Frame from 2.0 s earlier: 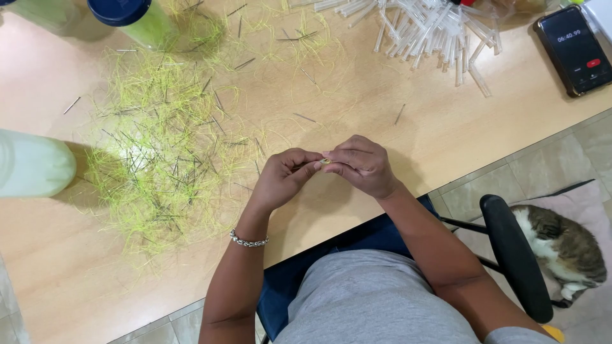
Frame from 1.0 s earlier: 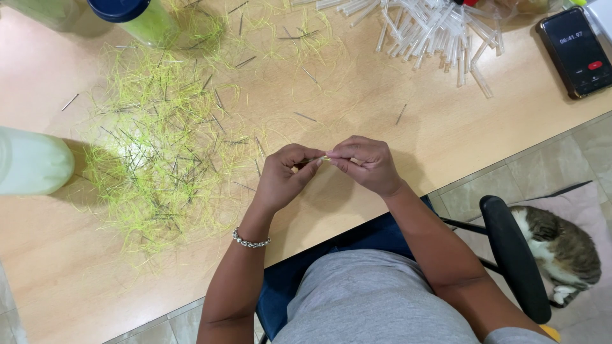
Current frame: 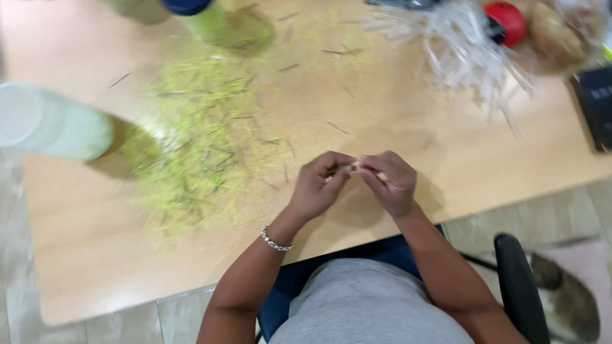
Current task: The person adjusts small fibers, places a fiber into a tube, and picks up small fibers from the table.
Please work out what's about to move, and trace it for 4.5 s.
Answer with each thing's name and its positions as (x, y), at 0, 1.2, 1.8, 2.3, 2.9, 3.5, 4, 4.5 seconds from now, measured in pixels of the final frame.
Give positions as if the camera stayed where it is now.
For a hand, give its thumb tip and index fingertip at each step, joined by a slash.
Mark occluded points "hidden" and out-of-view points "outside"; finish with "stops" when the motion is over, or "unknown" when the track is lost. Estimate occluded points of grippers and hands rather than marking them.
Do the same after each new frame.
yellow-green thread with metal needle ends: (356, 165) (346, 145) (351, 142) (371, 132) (432, 130) (427, 153) (385, 150) (377, 158)
left hand: (350, 168)/(354, 158) (331, 154)/(334, 146) (326, 144)/(328, 143) (317, 141)/(323, 140) (260, 129)/(265, 132) (350, 160)/(348, 146) (391, 171)/(384, 147) (375, 164)/(377, 155)
right hand: (356, 168)/(359, 159) (355, 149)/(357, 138) (387, 123)/(378, 112) (430, 125)/(431, 108) outside (467, 116)/(475, 104) (409, 127)/(407, 119) (401, 128)/(403, 121)

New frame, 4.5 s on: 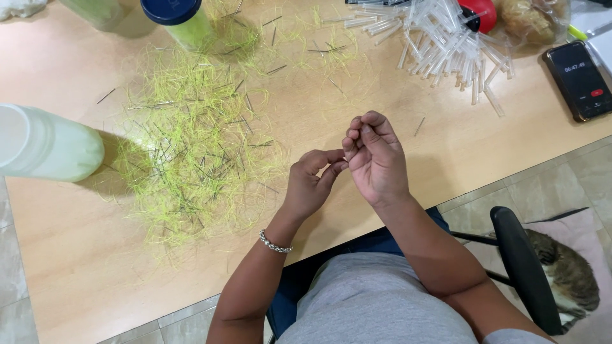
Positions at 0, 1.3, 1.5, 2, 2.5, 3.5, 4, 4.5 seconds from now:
yellow-green thread with metal needle ends: (346, 158) (341, 160) (340, 161) (320, 157) (341, 151) (327, 165) (339, 176) (317, 157)
left hand: (345, 164)/(346, 155) (335, 172)/(341, 162) (332, 168)/(338, 157) (313, 156)/(311, 138) (327, 159)/(334, 147) (326, 170)/(327, 153) (334, 189)/(341, 173) (313, 153)/(305, 129)
right hand: (365, 126)/(365, 120) (340, 150)/(333, 148) (338, 151)/(329, 148) (328, 160)/(323, 159) (352, 149)/(347, 152) (351, 159)/(345, 148) (340, 159)/(332, 155) (330, 168)/(320, 162)

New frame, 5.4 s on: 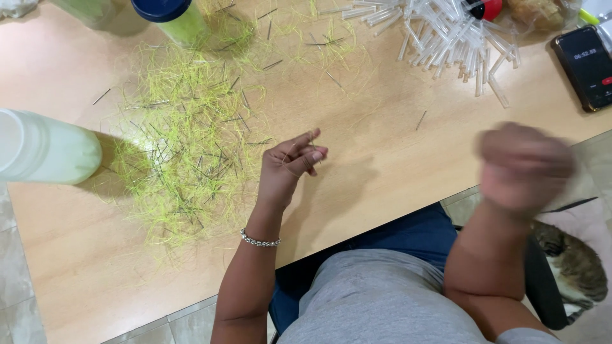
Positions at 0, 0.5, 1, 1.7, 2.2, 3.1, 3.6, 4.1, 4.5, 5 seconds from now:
yellow-green thread with metal needle ends: (318, 147) (341, 173) (329, 185) (293, 138) (294, 133) (340, 160) (349, 175) (328, 154) (321, 147) (334, 152)
left hand: (322, 156)/(322, 149) (345, 185)/(349, 164) (325, 204)/(335, 183) (303, 150)/(295, 124) (307, 146)/(291, 120) (341, 176)/(343, 152) (347, 192)/(352, 172) (332, 166)/(328, 143) (330, 161)/(322, 136) (336, 167)/(336, 146)
right hand: (538, 154)/(516, 172) (351, 152)/(331, 147) (420, 130)/(424, 125) (352, 194)/(352, 196) (350, 218)/(353, 227) (366, 162)/(356, 154) (356, 163)/(354, 167) (344, 167)/(342, 168) (343, 179)/(341, 184) (400, 150)/(385, 145)

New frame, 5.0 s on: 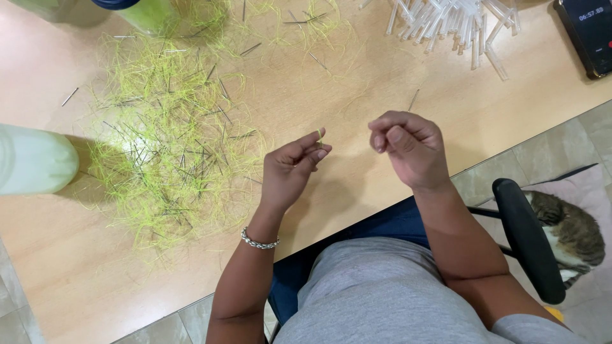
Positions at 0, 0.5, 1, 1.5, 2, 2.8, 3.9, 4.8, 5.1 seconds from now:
yellow-green thread with metal needle ends: (319, 139) (333, 157) (340, 170) (324, 149) (331, 145) (324, 165) (332, 149) (317, 141) (327, 142)
left hand: (323, 154)/(321, 131) (335, 171)/(337, 150) (338, 182)/(343, 167) (327, 164)/(326, 142) (330, 155)/(328, 141) (329, 169)/(323, 149) (327, 154)/(324, 146) (323, 151)/(312, 132) (325, 151)/(315, 131)
right hand: (388, 133)/(372, 128) (341, 148)/(337, 147) (346, 144)/(344, 146) (337, 148)/(339, 155) (339, 149)/(340, 157) (332, 170)/(328, 166) (341, 145)/(339, 146) (323, 150)/(320, 141) (331, 141)/(334, 139)

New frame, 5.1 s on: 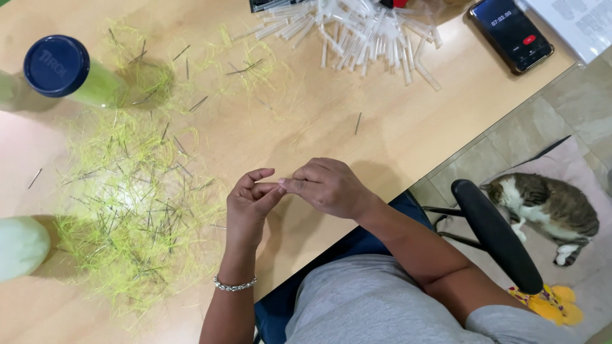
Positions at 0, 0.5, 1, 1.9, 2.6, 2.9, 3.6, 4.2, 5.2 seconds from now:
yellow-green thread with metal needle ends: (282, 183) (306, 96) (352, 28) (290, 89) (219, 170) (219, 177) (214, 184) (213, 184) (218, 186)
clear plastic tube: hidden hidden hidden (163, 168) (181, 186) (181, 189) (198, 189) (199, 191) (202, 200)
left hand: (285, 191)/(273, 172) (291, 107)/(282, 100) (313, 54)/(302, 49) (151, 167)/(154, 165) (175, 189)/(176, 182) (177, 191)/(176, 185) (199, 189)/(197, 183) (205, 191)/(199, 186) (216, 195)/(212, 187)
right hand: (281, 185)/(285, 182) (303, 92)/(307, 96) (356, 29)/(354, 26) (290, 91)/(288, 86) (218, 170)/(217, 169) (221, 176)/(218, 175) (214, 182)/(213, 182) (218, 183)/(215, 178) (224, 183)/(217, 176)

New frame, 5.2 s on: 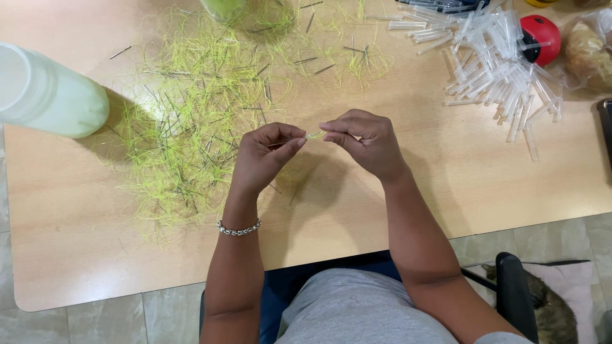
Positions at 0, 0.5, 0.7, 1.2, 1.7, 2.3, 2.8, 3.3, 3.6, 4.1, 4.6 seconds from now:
yellow-green thread with metal needle ends: (313, 136) (311, 138) (309, 138) (315, 141) (314, 144) (315, 140) (316, 137) (297, 121) (261, 124) hidden hidden
clear plastic tube: (289, 140) (291, 144) (293, 143) (298, 144) (294, 147) (297, 143) (299, 141) (293, 128) (253, 132) outside hidden
left hand: (304, 143)/(303, 134) (313, 143)/(312, 136) (308, 140)/(309, 137) (317, 145)/(315, 142) (313, 147)/(313, 145) (314, 141)/(313, 141) (314, 136)/(316, 136) (294, 130)/(301, 117) (258, 140)/(269, 135) outside (224, 111)/(205, 98)
right hand: (323, 136)/(321, 126) (316, 138)/(313, 131) (317, 146)/(317, 122) (317, 145)/(315, 135) (316, 148)/(315, 138) (314, 144)/(316, 136) (316, 137)/(318, 134) (305, 135)/(299, 118) (301, 134)/(290, 121) (298, 132)/(289, 126) (298, 131)/(293, 128)

